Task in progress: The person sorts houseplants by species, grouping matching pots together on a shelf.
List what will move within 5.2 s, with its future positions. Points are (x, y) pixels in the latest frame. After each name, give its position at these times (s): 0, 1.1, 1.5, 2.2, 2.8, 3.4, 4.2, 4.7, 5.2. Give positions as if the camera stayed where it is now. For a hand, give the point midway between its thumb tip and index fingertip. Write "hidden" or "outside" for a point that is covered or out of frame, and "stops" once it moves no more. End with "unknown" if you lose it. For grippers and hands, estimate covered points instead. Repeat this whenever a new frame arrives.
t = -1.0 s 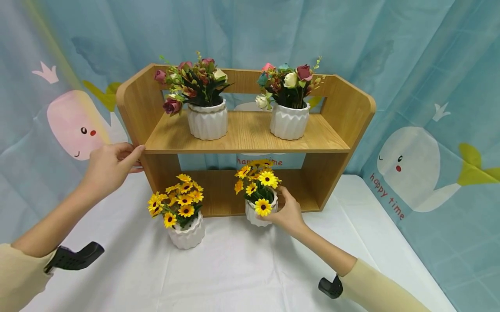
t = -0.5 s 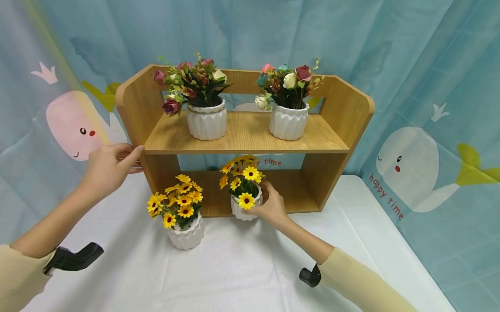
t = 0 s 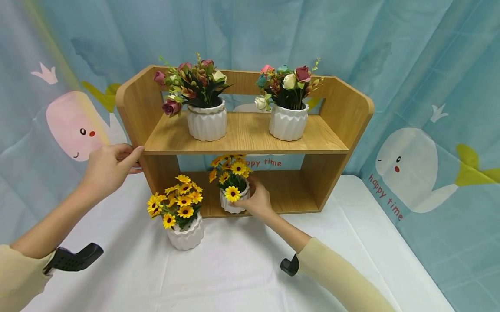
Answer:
white pot of yellow sunflowers: (233, 187) (220, 183) stops
right hand: (232, 191) (215, 185) (217, 185) (223, 198) (210, 216) (189, 229) (179, 237) stops

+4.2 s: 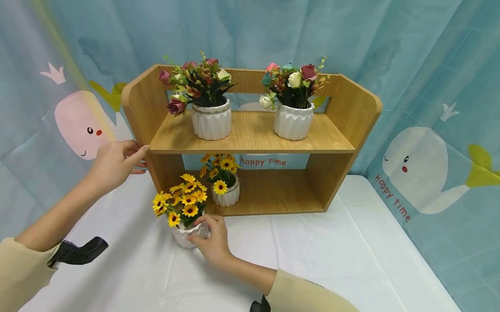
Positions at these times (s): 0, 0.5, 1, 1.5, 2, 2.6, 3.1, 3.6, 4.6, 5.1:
white pot of yellow sunflowers: (187, 215) (187, 215) (187, 216) (189, 218) (196, 217) (210, 220) (227, 224) (248, 218) (270, 192) (273, 183)
right hand: (183, 236) (183, 236) (184, 237) (186, 238) (195, 235) (212, 238) (231, 242) (249, 237) (271, 206) (273, 191)

